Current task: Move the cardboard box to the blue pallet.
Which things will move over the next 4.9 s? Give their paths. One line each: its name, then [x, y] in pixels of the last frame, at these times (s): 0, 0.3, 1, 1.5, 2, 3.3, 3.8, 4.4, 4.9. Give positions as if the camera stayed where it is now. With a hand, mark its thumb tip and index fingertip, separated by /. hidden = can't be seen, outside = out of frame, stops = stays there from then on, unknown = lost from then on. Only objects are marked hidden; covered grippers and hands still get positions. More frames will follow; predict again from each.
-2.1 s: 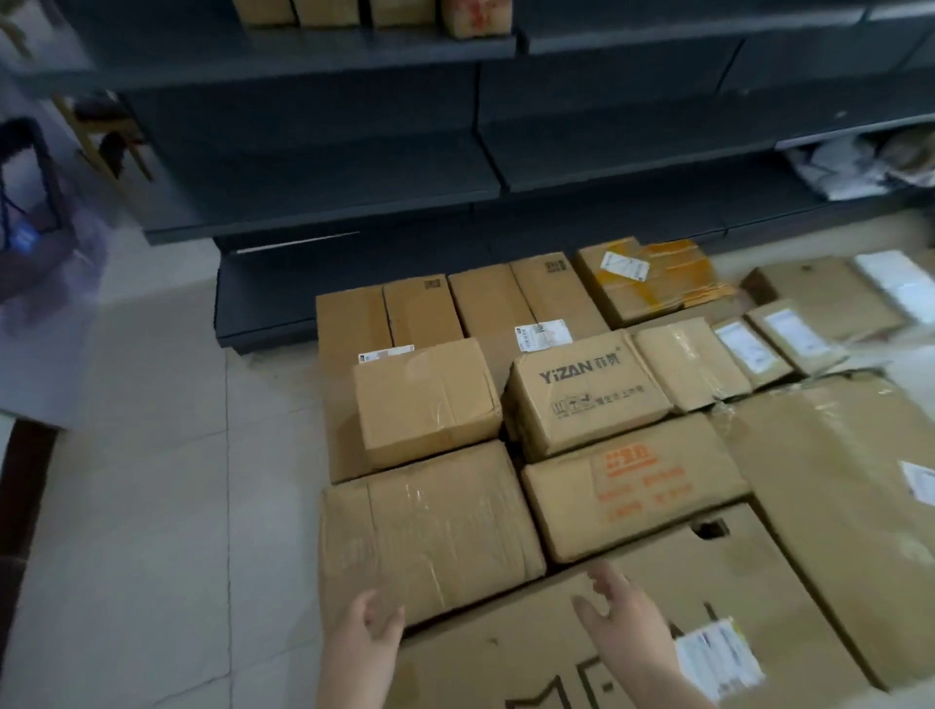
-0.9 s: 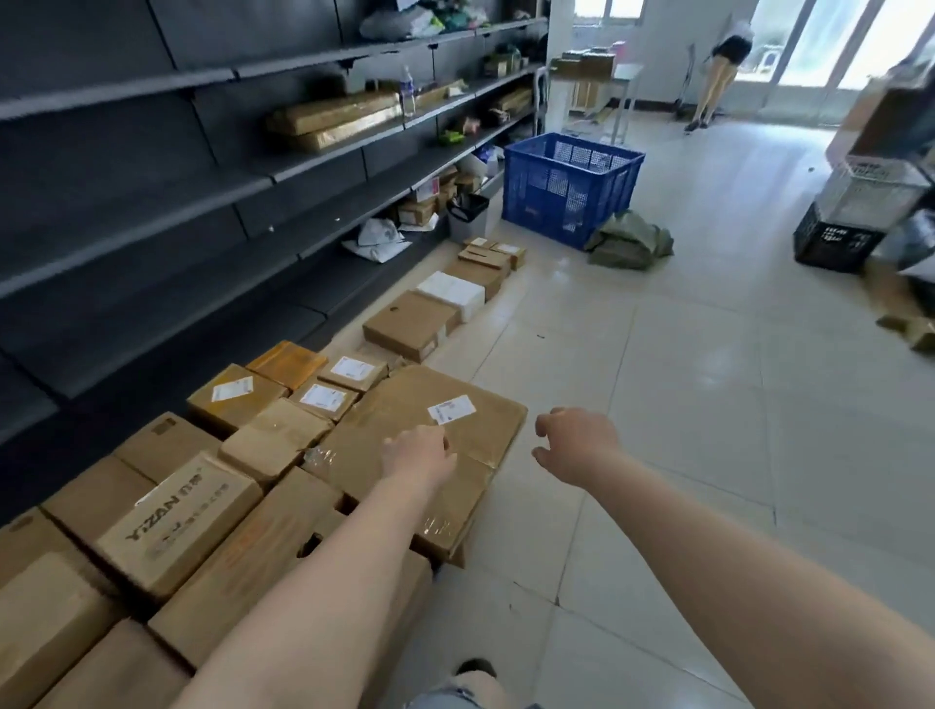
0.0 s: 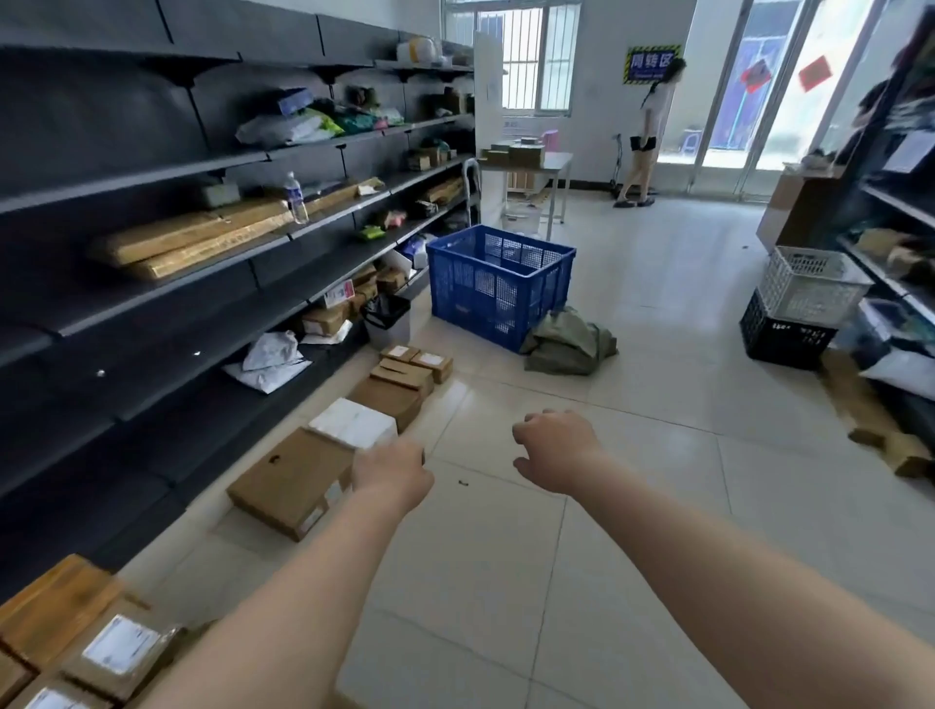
small cardboard box with yellow-marked shipping label: [432, 364] [432, 364] [432, 364] [432, 364] [432, 364] [433, 348] [389, 260] [361, 235] [342, 282]
left hand: [423, 460]/[421, 456] [412, 394]/[409, 395] [410, 303]/[407, 308] [403, 273]/[400, 278] [403, 266]/[402, 270] [438, 349]/[430, 355] [399, 262]/[389, 265] [383, 238]/[372, 240] [370, 282]/[359, 291]
right hand: [514, 448]/[517, 435] [477, 376]/[481, 368] [446, 290]/[449, 288] [435, 261]/[438, 262] [431, 253]/[433, 254] [441, 349]/[444, 347] [402, 259]/[402, 256] [385, 234]/[365, 232] [370, 277]/[341, 274]

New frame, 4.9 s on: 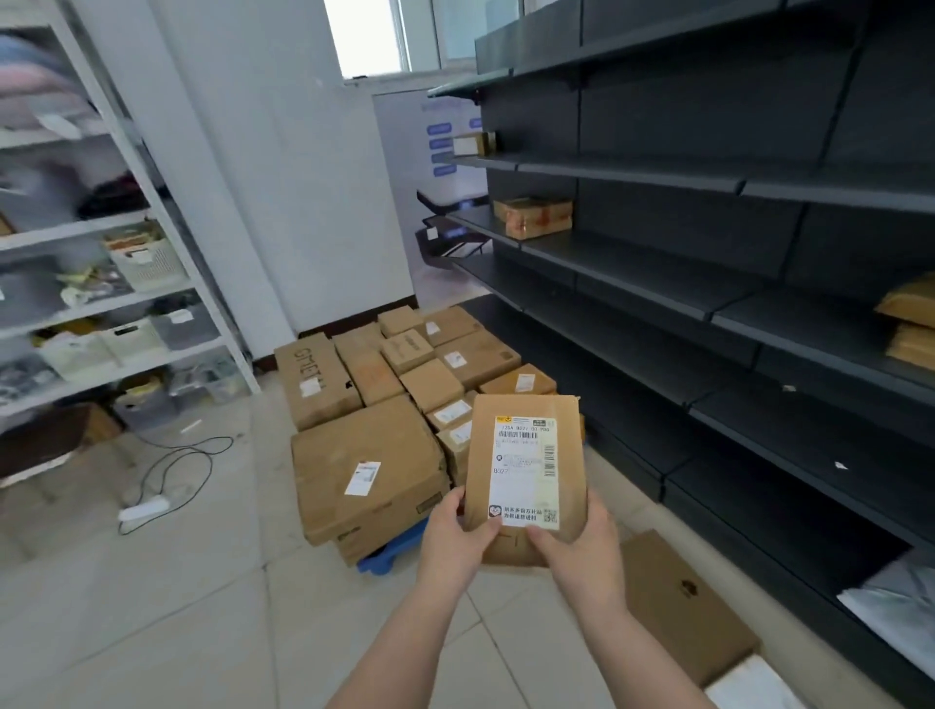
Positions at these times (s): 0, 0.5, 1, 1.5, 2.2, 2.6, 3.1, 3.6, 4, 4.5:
small cardboard box with yellow-marked shipping label: [526, 471] [459, 359] [465, 325] [505, 329] [513, 407] stops
left hand: [497, 514]/[473, 484] [450, 378]/[429, 368] [449, 335]/[443, 325] [480, 330]/[486, 324] [493, 407]/[496, 406] [488, 399]/[492, 397] [484, 364]/[486, 367] [545, 428]/[556, 430] [604, 587]/[629, 598] outside
right hand: [528, 527]/[573, 484] [457, 385]/[489, 367] [458, 339]/[490, 334] [492, 341]/[511, 344] [505, 416]/[516, 420] [504, 408]/[516, 413] [511, 374]/[524, 372] [559, 452]/[578, 454] outside outside

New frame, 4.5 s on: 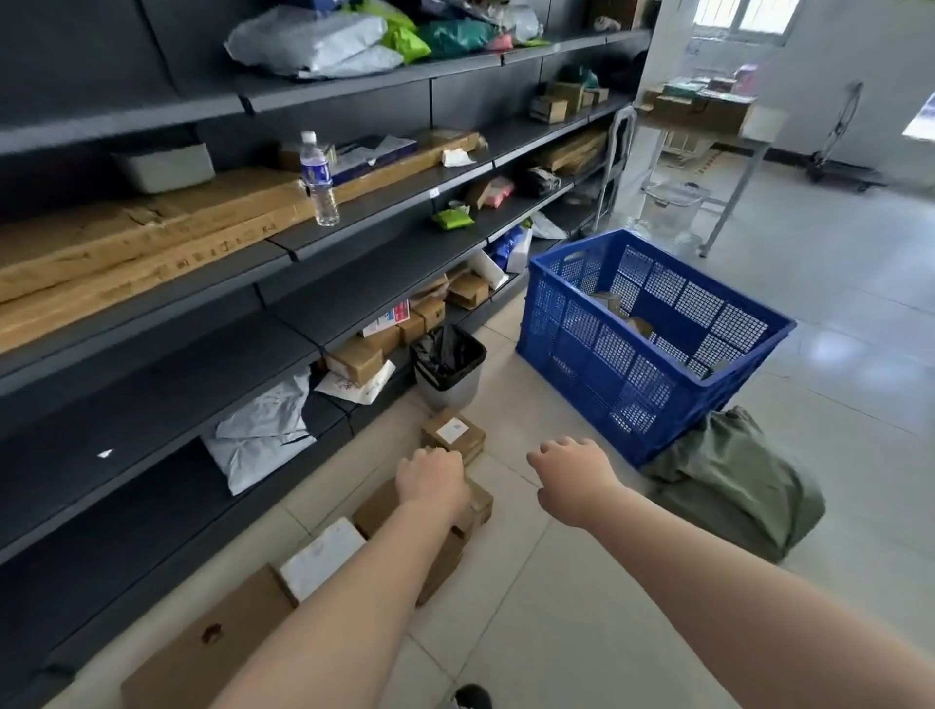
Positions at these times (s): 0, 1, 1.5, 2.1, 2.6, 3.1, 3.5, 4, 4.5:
small cardboard box with QR code label: [453, 434] [453, 434] [455, 431] [462, 334] [417, 411] outside outside hidden outside
left hand: [452, 472]/[451, 470] [483, 402]/[472, 404] [467, 443]/[452, 449] [480, 352]/[456, 355] [484, 452]/[439, 473] outside outside unknown
right hand: [542, 477]/[536, 461] [504, 394]/[508, 393] [467, 442]/[476, 435] [490, 346]/[489, 329] [487, 435]/[452, 397] outside outside unknown

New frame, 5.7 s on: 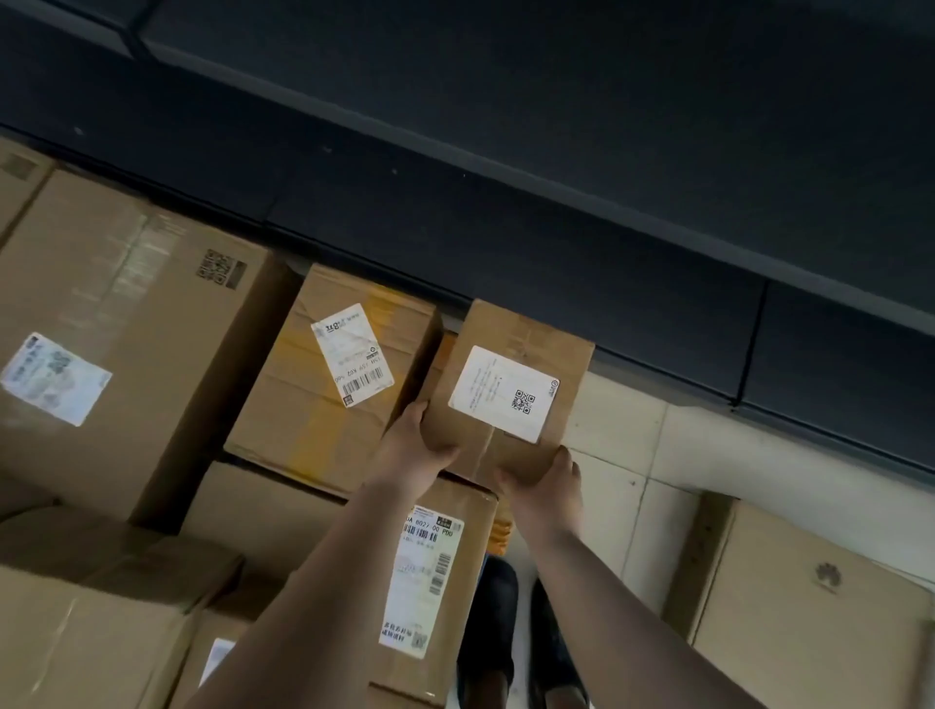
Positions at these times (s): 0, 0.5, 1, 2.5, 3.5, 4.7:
left hand: [458, 451]/[422, 400] [494, 511]/[460, 439] unknown
right hand: [499, 469]/[545, 447] [645, 572]/[688, 491] unknown

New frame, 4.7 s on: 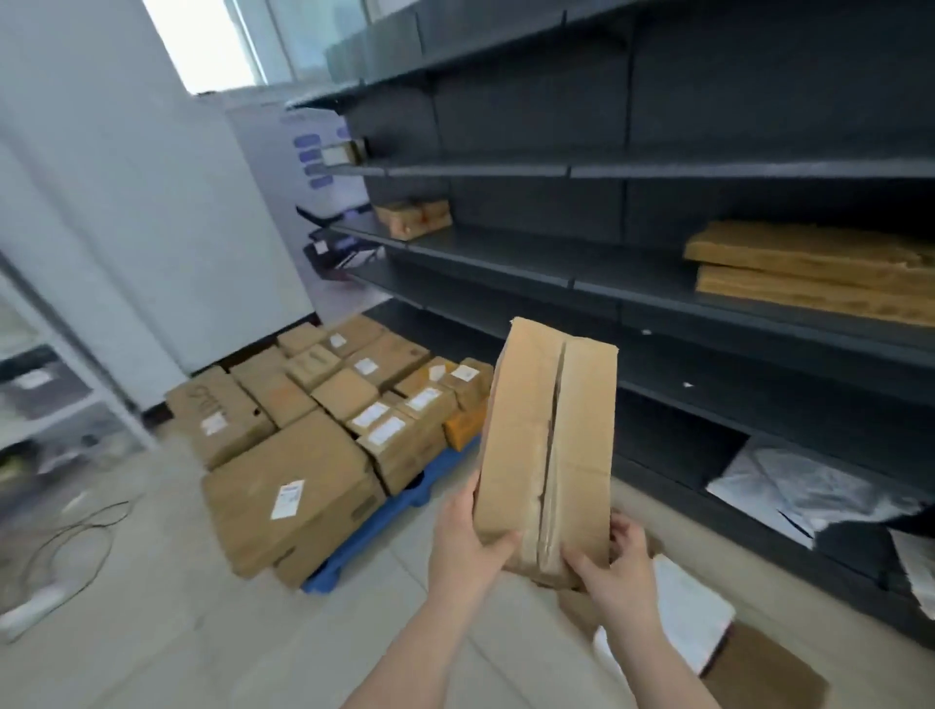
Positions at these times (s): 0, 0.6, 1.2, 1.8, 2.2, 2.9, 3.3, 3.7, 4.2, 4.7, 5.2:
long cardboard box with taped center seam: [548, 446] [297, 436] [300, 346] [348, 314] [385, 305] [420, 362] stops
left hand: [520, 529]/[477, 466] [267, 506]/[244, 466] [288, 379]/[267, 363] [331, 331]/[322, 322] [361, 315]/[360, 306] [397, 370]/[398, 362] [392, 382]/[392, 372] [368, 357]/[372, 354] [393, 366]/[402, 362] [468, 445]/[484, 438] [579, 536]/[598, 532]
right hand: [560, 555]/[597, 523] [294, 509]/[331, 474] [304, 376]/[319, 356] [342, 323]/[359, 317] [379, 314]/[396, 314] [413, 375]/[424, 375] [410, 383]/[418, 385] [393, 353]/[402, 352] [414, 359]/[428, 360] [481, 462]/[506, 464] [600, 572]/[632, 579]

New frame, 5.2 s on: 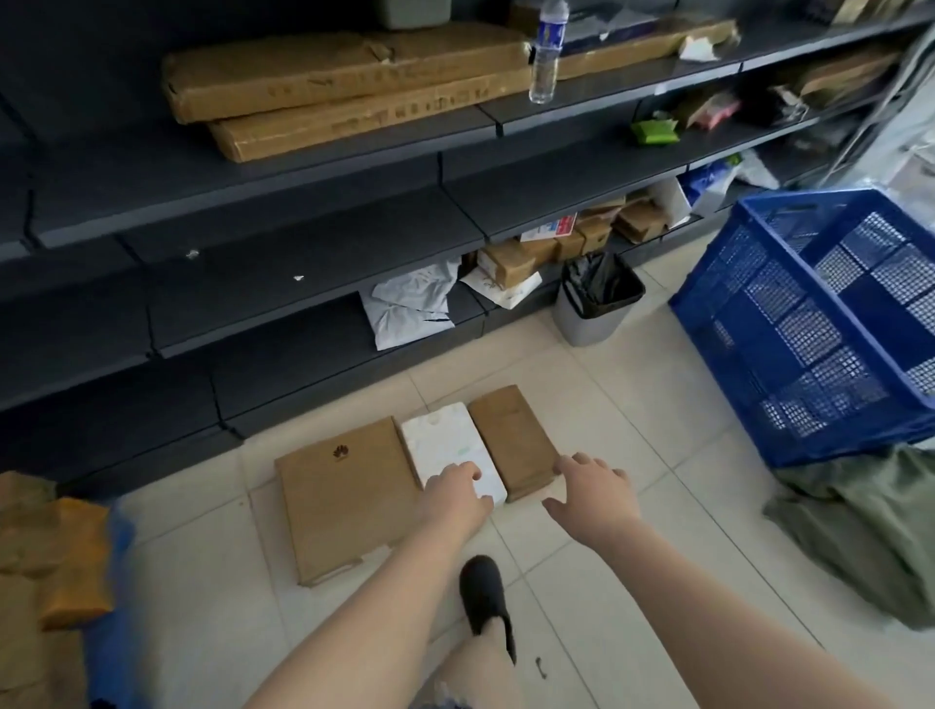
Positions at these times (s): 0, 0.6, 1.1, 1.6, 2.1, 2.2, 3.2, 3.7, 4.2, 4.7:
plain flat brown cardboard box: [514, 440] [514, 440] [518, 436] [510, 371] [341, 343] [262, 380] outside outside outside outside
left hand: [487, 490]/[479, 466] [524, 457]/[514, 450] [535, 460]/[503, 475] [539, 405]/[503, 409] [419, 385]/[327, 421] [335, 439]/[227, 486] unknown
right hand: [544, 489]/[551, 462] [547, 444]/[557, 438] [536, 454]/[556, 442] [554, 393]/[554, 372] [443, 364]/[427, 322] [387, 388]/[372, 340] outside outside outside outside

